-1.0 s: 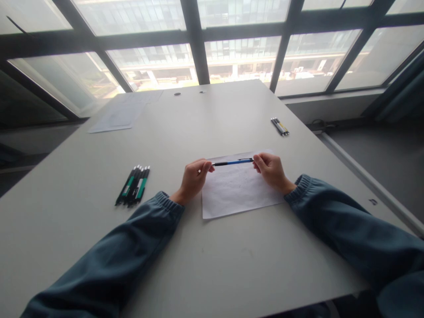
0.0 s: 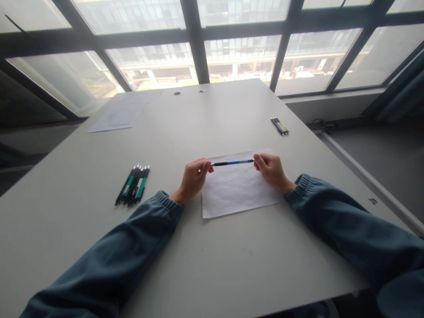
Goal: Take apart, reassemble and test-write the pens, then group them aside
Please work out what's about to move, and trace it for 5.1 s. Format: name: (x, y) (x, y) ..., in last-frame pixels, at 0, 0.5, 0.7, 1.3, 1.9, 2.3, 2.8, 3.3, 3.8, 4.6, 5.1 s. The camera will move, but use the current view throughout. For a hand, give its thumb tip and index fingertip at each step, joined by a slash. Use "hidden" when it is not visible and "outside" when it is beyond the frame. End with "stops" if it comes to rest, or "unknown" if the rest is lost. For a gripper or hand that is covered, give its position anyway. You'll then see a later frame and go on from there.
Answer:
left hand: (211, 162)/(212, 174) (212, 162)/(212, 175) (211, 163)/(211, 176) (214, 164)/(214, 173) (217, 169)/(213, 171) (218, 170)/(217, 173) (217, 170)/(210, 179) (215, 167)/(209, 181) (220, 169)/(217, 158) (216, 166)/(214, 174) (221, 170)/(217, 161)
right hand: (255, 154)/(257, 169) (254, 155)/(258, 169) (255, 154)/(258, 170) (256, 153)/(257, 167) (248, 160)/(252, 165) (249, 161)/(251, 171) (247, 163)/(248, 169) (247, 165)/(244, 164) (250, 160)/(250, 159) stops

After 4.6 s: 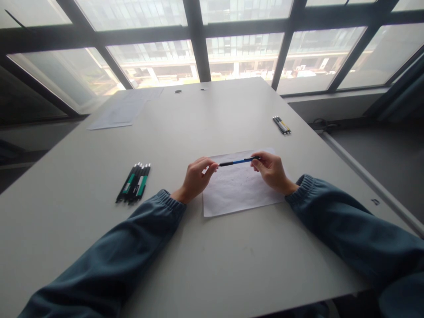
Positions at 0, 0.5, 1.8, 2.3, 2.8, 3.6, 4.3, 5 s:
left hand: (218, 165)/(215, 172) (222, 169)/(218, 160) (217, 166)/(219, 162) (217, 165)/(219, 162) (215, 163)/(218, 157) (219, 166)/(220, 158) (220, 166)/(223, 162) (222, 168)/(223, 166)

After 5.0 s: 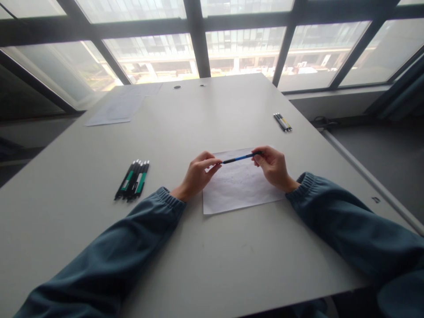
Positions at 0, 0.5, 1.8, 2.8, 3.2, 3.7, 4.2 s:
blue pen barrel with black grip: (240, 158) (251, 150) (243, 160) stops
thin pen ink refill: hidden (225, 155) (233, 173) (240, 163) (240, 166) stops
left hand: (221, 166)/(223, 164) (215, 160)/(217, 160) (222, 171)/(224, 172) (217, 164)/(219, 164) (220, 168)/(223, 169) (219, 165)/(221, 165) (218, 167)/(220, 163)
right hand: (255, 155)/(253, 153) (265, 143)/(264, 147) (254, 159)/(251, 160) (249, 163)/(248, 168) (250, 165)/(247, 169) (249, 165)/(248, 169) (251, 158)/(251, 164)

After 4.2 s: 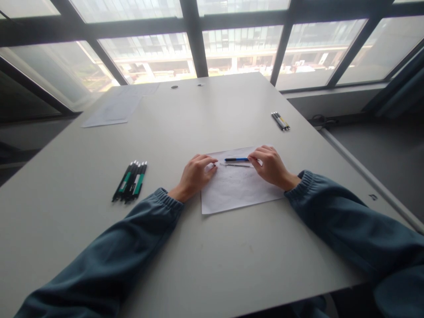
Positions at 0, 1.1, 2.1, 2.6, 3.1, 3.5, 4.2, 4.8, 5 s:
left hand: (216, 166)/(219, 163) (205, 160)/(206, 153) (206, 161)/(207, 153) (209, 159)/(211, 150) (219, 166)/(220, 165) (220, 166)/(223, 165) (218, 164)/(217, 165) stops
right hand: (250, 158)/(249, 163) (267, 145)/(263, 141) (267, 147)/(263, 146) (267, 147)/(263, 145) (260, 145)/(256, 146) (248, 164)/(246, 168) stops

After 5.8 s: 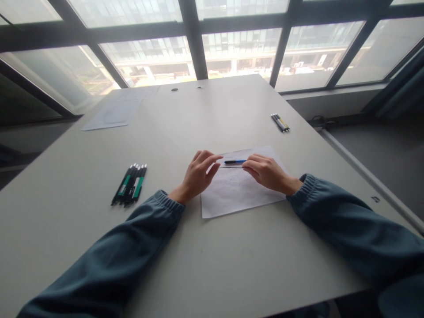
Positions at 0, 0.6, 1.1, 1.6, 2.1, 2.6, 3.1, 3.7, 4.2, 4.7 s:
blue pen barrel with black grip: (241, 162) (241, 162) (241, 162) (241, 162) (241, 162) (241, 162) (241, 162) (241, 162) (242, 161) (251, 152)
thin pen ink refill: (234, 167) (238, 159) (238, 163) (236, 165) (235, 166) (235, 167) (236, 171) (235, 171) (235, 170) (216, 152)
tiny metal pen spring: (223, 167) (229, 157) (228, 163) (225, 165) hidden hidden hidden hidden hidden hidden
left hand: (219, 165)/(223, 159) (216, 166)/(219, 164) (219, 164)/(219, 163) (222, 166)/(220, 165) (223, 167)/(223, 167) (225, 170)/(228, 168) (229, 174)/(230, 172) (225, 171)/(226, 174) (226, 171)/(225, 174) (209, 156)/(209, 158)
right hand: (246, 168)/(244, 172) (250, 161)/(248, 166) (249, 162)/(247, 167) (248, 165)/(246, 170) (247, 167)/(245, 170) (247, 169)/(245, 173) (247, 171)/(246, 176) (246, 170)/(241, 170) (249, 163)/(246, 162) (256, 154)/(256, 154)

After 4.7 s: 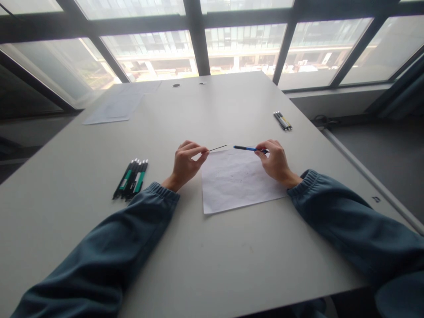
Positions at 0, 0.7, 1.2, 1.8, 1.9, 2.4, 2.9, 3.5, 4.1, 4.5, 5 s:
blue pen barrel with black grip: (251, 149) (251, 149) (242, 158) (240, 160) (240, 160) (240, 159) (240, 158) (239, 159) stops
thin pen ink refill: (216, 148) (219, 152) (223, 160) hidden hidden hidden hidden hidden hidden hidden hidden
left hand: (209, 152)/(209, 154) (212, 154)/(211, 158) (220, 162)/(219, 164) (221, 163)/(221, 165) (221, 163)/(220, 165) (221, 162)/(222, 162) (223, 164)/(219, 162) stops
right hand: (256, 151)/(256, 151) (257, 151)/(256, 152) (250, 157)/(249, 158) (248, 160)/(248, 161) (248, 160)/(248, 161) (249, 159)/(248, 160) (249, 159)/(247, 160) (248, 160)/(247, 161) (247, 162)/(246, 164) stops

